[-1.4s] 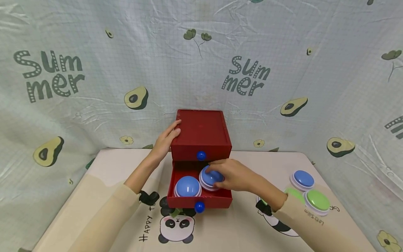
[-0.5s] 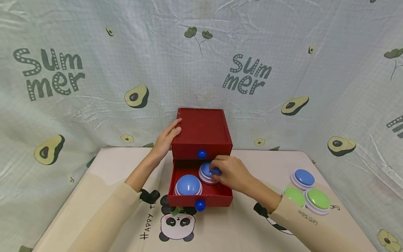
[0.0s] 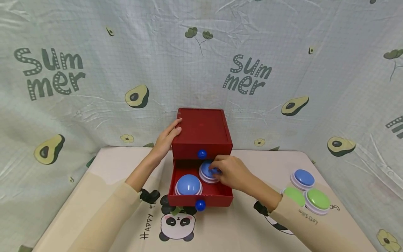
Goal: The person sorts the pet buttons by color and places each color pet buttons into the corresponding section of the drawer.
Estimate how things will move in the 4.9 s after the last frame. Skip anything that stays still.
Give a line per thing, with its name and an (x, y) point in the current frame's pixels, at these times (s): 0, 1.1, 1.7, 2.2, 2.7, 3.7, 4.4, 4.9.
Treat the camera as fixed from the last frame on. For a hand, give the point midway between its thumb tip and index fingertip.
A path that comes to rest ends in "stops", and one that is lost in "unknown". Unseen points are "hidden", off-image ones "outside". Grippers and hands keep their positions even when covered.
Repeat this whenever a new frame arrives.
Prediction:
blue pet button: (303, 179) (303, 179) (303, 179) (303, 179) (302, 179) (298, 174) (276, 160) (258, 159)
right hand: (209, 173) (226, 162) (272, 160) (291, 171) (297, 177) (290, 173) (271, 161) (252, 162)

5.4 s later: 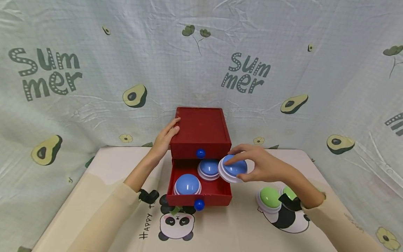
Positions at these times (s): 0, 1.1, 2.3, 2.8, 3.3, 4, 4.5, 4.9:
blue pet button: (234, 168) (214, 179) stops
right hand: (229, 172) (208, 179) stops

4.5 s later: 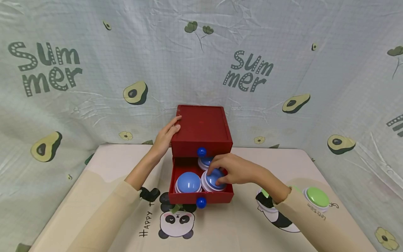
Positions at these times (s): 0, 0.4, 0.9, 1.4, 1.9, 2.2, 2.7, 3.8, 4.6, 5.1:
right hand: (209, 181) (210, 180) (213, 179) (209, 206) (200, 217) (197, 214) (196, 213) (193, 212) (193, 210) (194, 206)

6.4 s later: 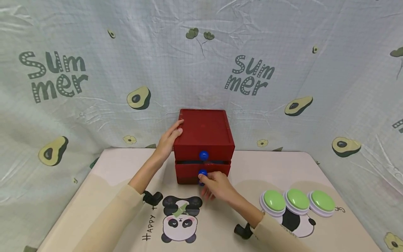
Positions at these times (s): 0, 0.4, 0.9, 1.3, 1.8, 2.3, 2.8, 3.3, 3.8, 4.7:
red drawer with blue knob: (198, 181) (198, 181) (198, 181) (198, 181) (202, 180) (202, 179) (202, 181) (201, 187) (202, 192) (201, 200)
right hand: (196, 180) (197, 176) (202, 182) (201, 186) (199, 187) (200, 188) (199, 191) (197, 202) (198, 212) (197, 228)

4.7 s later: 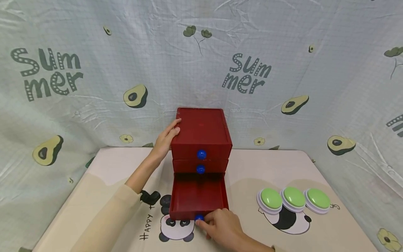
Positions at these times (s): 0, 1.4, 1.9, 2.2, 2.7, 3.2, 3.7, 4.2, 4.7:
green pet button: (269, 200) (269, 200) (269, 200) (270, 200) (270, 200) (268, 200) (264, 192) (248, 187) (225, 189)
right hand: (195, 226) (223, 196) (255, 186) (261, 195) (263, 201) (262, 199) (257, 193) (241, 188) (218, 190)

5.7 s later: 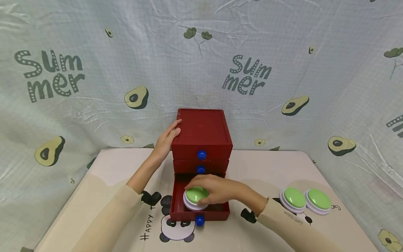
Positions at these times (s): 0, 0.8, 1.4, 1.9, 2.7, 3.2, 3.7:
green pet button: (196, 197) (189, 197) (189, 200) stops
right hand: (189, 197) (181, 196) (182, 201) (184, 202) (187, 198) (208, 189) (242, 182)

